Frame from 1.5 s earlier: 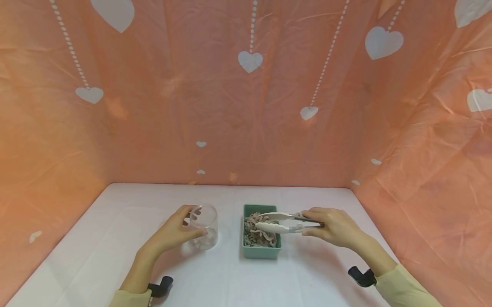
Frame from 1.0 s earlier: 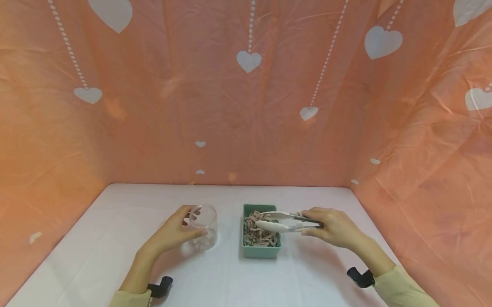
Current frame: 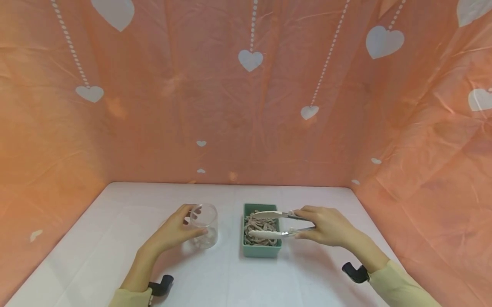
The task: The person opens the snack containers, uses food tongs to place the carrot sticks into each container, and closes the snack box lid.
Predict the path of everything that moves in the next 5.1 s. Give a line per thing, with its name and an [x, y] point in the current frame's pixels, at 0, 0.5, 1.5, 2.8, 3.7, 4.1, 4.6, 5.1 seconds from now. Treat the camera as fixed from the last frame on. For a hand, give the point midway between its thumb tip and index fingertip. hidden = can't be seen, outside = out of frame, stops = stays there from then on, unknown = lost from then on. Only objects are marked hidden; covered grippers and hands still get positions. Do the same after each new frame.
white-tipped metal food tongs: [283, 224] [281, 225] [284, 220] [278, 205] [242, 198] [232, 203] [229, 208] [229, 208]
small bunch of brownish snack sticks: hidden [252, 225] [253, 219] [244, 204] [208, 200] [200, 209] [200, 218] hidden
right hand: [291, 226] [289, 225] [294, 221] [290, 207] [254, 199] [242, 204] [238, 208] [239, 208]

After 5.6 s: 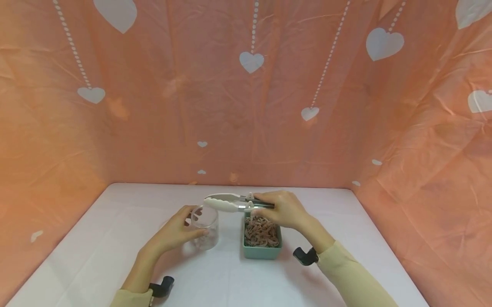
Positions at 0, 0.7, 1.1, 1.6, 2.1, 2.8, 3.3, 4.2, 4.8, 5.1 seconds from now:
white-tipped metal food tongs: [239, 203] [278, 201] [284, 219] [287, 227] [290, 226] [285, 224] [285, 224] [289, 223] [291, 219] [289, 213]
small bunch of brownish snack sticks: hidden hidden hidden hidden hidden hidden hidden [262, 228] [261, 219] [259, 214]
right hand: [249, 205] [287, 205] [293, 220] [296, 227] [295, 225] [289, 222] [291, 224] [296, 223] [299, 219] [299, 215]

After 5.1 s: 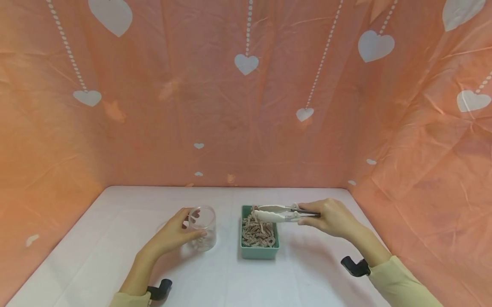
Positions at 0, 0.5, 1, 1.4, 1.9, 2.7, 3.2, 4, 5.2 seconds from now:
white-tipped metal food tongs: [285, 213] [285, 213] [282, 207] [271, 204] [251, 202] [231, 204] [229, 208] [236, 207] [279, 219]
small bunch of brownish snack sticks: [255, 215] [254, 213] [251, 207] [240, 205] [218, 205] [200, 206] [199, 213] hidden hidden
right hand: [295, 215] [294, 214] [291, 210] [281, 207] [261, 205] [239, 205] [237, 208] [245, 208] [287, 218]

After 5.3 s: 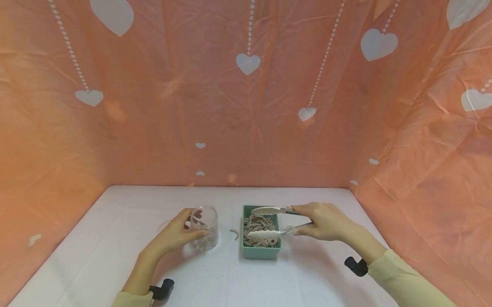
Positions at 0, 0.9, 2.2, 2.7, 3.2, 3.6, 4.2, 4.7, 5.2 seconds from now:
small bunch of brownish snack sticks: hidden hidden [254, 227] [252, 225] [251, 223] [251, 222] [253, 217] [254, 210] [254, 206]
right hand: [289, 220] [282, 221] [279, 224] [282, 224] [286, 226] [290, 226] [295, 227] [296, 224] [296, 223]

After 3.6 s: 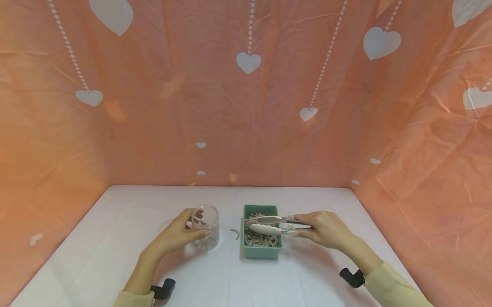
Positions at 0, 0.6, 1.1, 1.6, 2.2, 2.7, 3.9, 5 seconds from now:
white-tipped metal food tongs: [281, 225] [284, 223] [286, 220] [286, 218] [285, 215] [280, 209] [248, 200] [231, 210]
small bunch of brownish snack sticks: [251, 222] [253, 217] [254, 210] [255, 206] [253, 204] [247, 199] [215, 193] [199, 209]
right hand: [291, 226] [296, 227] [297, 224] [297, 223] [297, 220] [291, 214] [260, 204] [241, 211]

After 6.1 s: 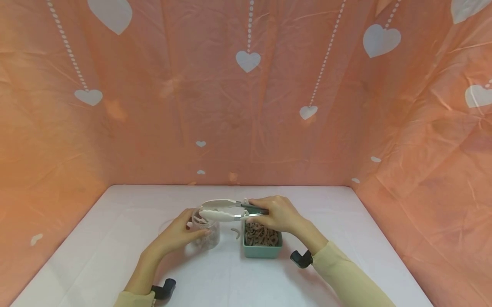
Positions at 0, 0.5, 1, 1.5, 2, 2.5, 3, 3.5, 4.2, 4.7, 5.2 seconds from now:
white-tipped metal food tongs: [234, 210] [246, 207] [253, 207] [273, 208] [284, 216] [285, 218] [278, 221] stops
right hand: [245, 211] [253, 209] [262, 209] [283, 211] [293, 217] [289, 217] [283, 218] [281, 219] [286, 224] stops

